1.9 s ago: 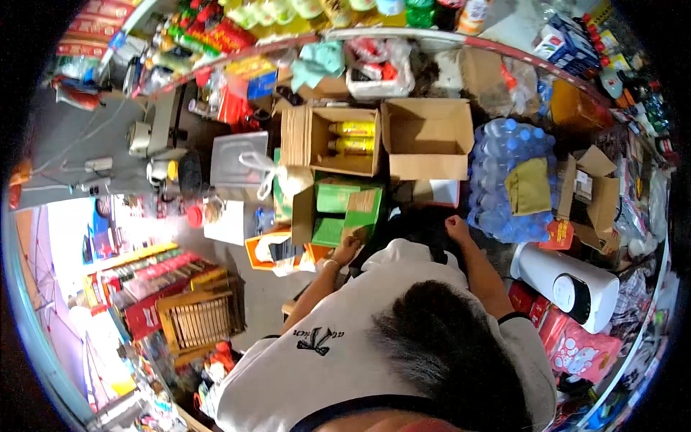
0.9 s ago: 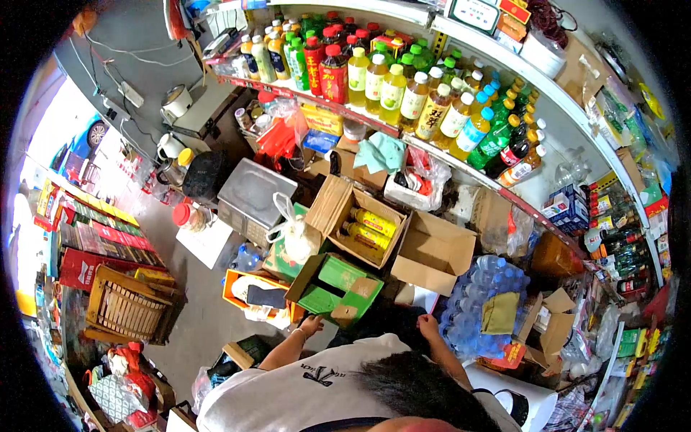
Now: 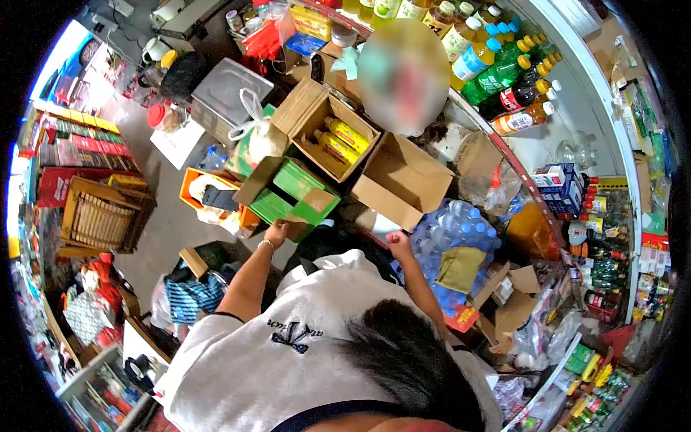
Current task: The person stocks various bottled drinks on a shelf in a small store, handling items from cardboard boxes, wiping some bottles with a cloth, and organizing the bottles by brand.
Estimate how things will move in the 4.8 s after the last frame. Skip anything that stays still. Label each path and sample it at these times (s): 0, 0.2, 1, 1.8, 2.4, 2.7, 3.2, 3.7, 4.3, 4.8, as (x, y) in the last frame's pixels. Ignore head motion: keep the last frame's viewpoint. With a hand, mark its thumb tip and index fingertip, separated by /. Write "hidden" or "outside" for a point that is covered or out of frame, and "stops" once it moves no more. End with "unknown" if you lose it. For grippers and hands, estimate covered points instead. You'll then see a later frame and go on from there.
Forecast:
green-capped green tea bottle: hidden hidden hidden hidden (278, 215) (278, 211) (284, 208) (299, 212) (398, 212) (412, 231)
left hand: (286, 220)/(281, 218) (293, 218)/(285, 218) (314, 245)/(309, 239) (299, 215)/(295, 216) (295, 239)/(268, 236) (302, 237)/(271, 236) (305, 241)/(277, 238) (275, 214)/(287, 215) (403, 231)/(391, 203) (404, 248)/(397, 216)
right hand: (388, 239)/(387, 236) (403, 252)/(402, 246) (338, 215)/(336, 207) (323, 217)/(317, 214) (303, 222)/(303, 213) (293, 225)/(294, 206) (282, 221)/(298, 205) (297, 213)/(298, 224) (387, 240)/(394, 208) (408, 247)/(411, 211)

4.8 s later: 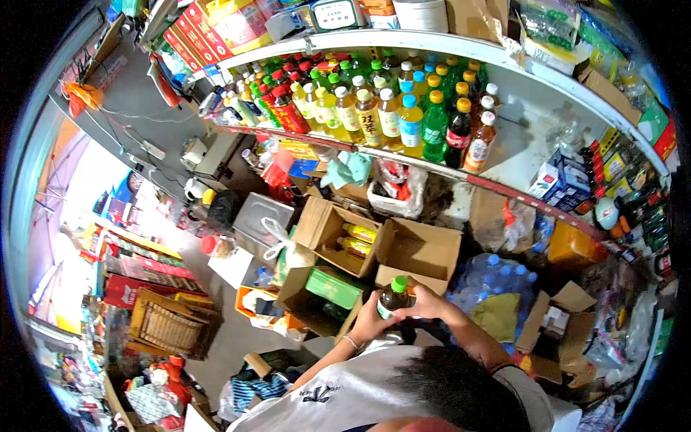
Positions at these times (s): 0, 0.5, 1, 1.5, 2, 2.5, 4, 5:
green-capped green tea bottle: (393, 298) (368, 302) (341, 306) (318, 314) (333, 304) (350, 299) (355, 289) (340, 280)
white-capped yellow tea bottle: (390, 119) (390, 119) (390, 119) (385, 128) (396, 150) (520, 172) hidden hidden
left hand: (399, 315)/(386, 290) (378, 314)/(364, 294) (359, 314)/(338, 301) (338, 318)/(316, 312) (351, 312)/(330, 300) (365, 311)/(345, 293) (372, 295)/(350, 287) (357, 289)/(335, 277)
right hand: (396, 313)/(394, 282) (378, 291)/(379, 272) (382, 115)/(377, 87) (380, 132)/(371, 106) (405, 159)/(404, 136) (530, 175)/(534, 147) unknown

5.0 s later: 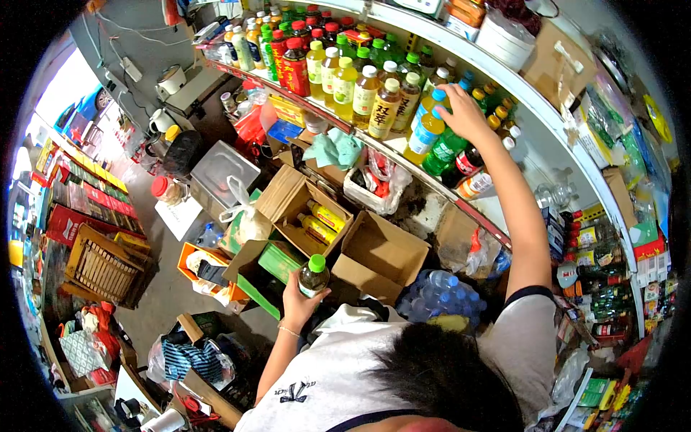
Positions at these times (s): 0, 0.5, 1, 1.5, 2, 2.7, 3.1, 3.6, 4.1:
green-capped green tea bottle: (313, 276) (280, 296) (276, 277) (286, 284) (282, 284) (283, 292) stops
blue-capped yellow drink bottle: (425, 135) (425, 135) (425, 135) (422, 133) (417, 130) (411, 124) (409, 126) (424, 132) (426, 136)
left hand: (328, 288)/(305, 269) (296, 303)/(273, 293) (292, 286)/(269, 274) (301, 293)/(279, 280) (297, 295)/(275, 281) (299, 300)/(277, 288) stops
right hand: (440, 105)/(441, 86) (412, 91)/(405, 73) (413, 85)/(408, 68) (440, 121)/(430, 104) (418, 109)/(426, 97) (412, 89)/(427, 93) (413, 107)/(417, 88) (428, 112)/(438, 99) (431, 90)/(440, 80)

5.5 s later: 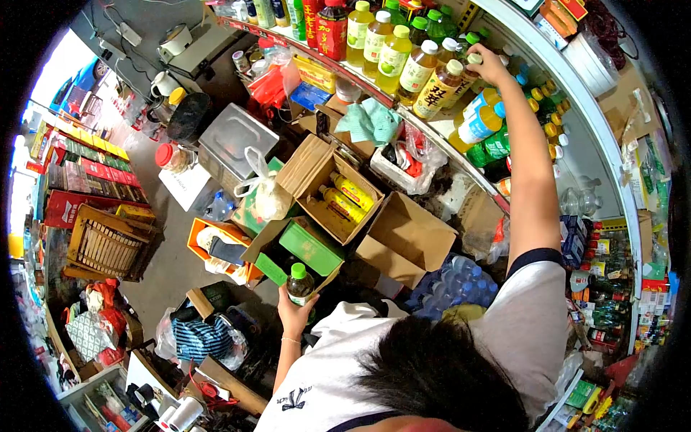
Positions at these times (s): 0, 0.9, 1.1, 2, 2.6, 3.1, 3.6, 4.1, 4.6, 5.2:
green-capped green tea bottle: (300, 284) (307, 273) (305, 277) (307, 264) (306, 269) (301, 281) (309, 277) (347, 285) (343, 302) (353, 298)
white-capped yellow tea bottle: hidden hidden (489, 68) (489, 70) (520, 60) (566, 162) (607, 247) (593, 182) hidden hidden
left hand: (316, 295)/(292, 278) (323, 285)/(301, 269) (320, 286)/(297, 271) (323, 276)/(301, 260) (321, 282)/(301, 264) (312, 296)/(294, 275) (322, 293)/(304, 273) (359, 301)/(342, 282) (360, 312)/(337, 296) (369, 307)/(347, 293)
right hand: (466, 63)/(470, 50) (486, 62)/(490, 42) (491, 63)/(497, 43) (492, 64)/(493, 54) (530, 72)/(536, 63) (563, 191)/(580, 192) (590, 268)/(601, 270) (598, 185)/(605, 180) (580, 133)/(583, 125) (570, 126)/(575, 116)

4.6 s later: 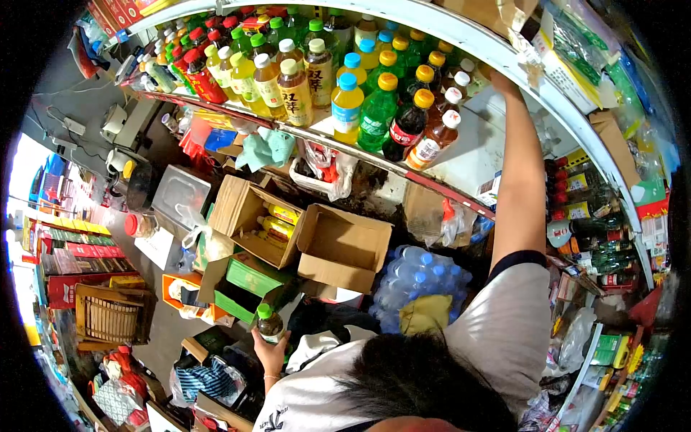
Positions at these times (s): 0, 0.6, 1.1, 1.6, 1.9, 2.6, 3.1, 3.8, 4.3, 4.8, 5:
green-capped green tea bottle: (269, 324) (277, 320) (276, 304) (297, 182) (317, 120) (331, 97) (335, 98) (340, 95) (336, 95) (333, 99) (322, 105)
left hand: (288, 331)/(262, 319) (294, 325)/(269, 315) (287, 314)/(261, 302) (278, 222)/(252, 178) (283, 158)/(247, 121) (320, 127)/(295, 114) (338, 139)/(311, 121) (328, 130)/(307, 112) (334, 143)/(306, 122) (333, 142)/(308, 121) (335, 164)/(318, 140)
right hand: (491, 63)/(492, 53) (479, 63)/(481, 49) (485, 65)/(499, 58) (271, 220)/(244, 173) (272, 154)/(270, 111) (292, 94)/(309, 59) (295, 90)/(314, 55) (299, 74)/(324, 59) (306, 75)/(318, 61) (302, 84)/(315, 62) (303, 89)/(288, 65)

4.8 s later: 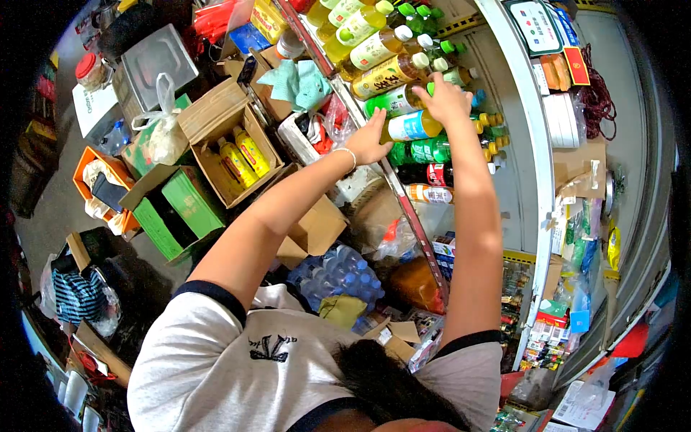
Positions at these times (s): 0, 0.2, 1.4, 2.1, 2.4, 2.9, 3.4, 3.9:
left hand: (390, 142)/(380, 107) (377, 159)/(374, 128) (236, 263)/(238, 262) (233, 269)/(236, 268) (233, 265)/(234, 264) (233, 259)/(234, 258) (238, 257)/(238, 257) (260, 266)/(258, 266)
right hand: (417, 85)/(435, 78) (419, 92)/(433, 70) (231, 266)/(230, 257) (229, 269)/(229, 261) (228, 266)/(226, 258) (229, 262)/(227, 254) (232, 260)/(232, 253) (249, 265)/(251, 257)

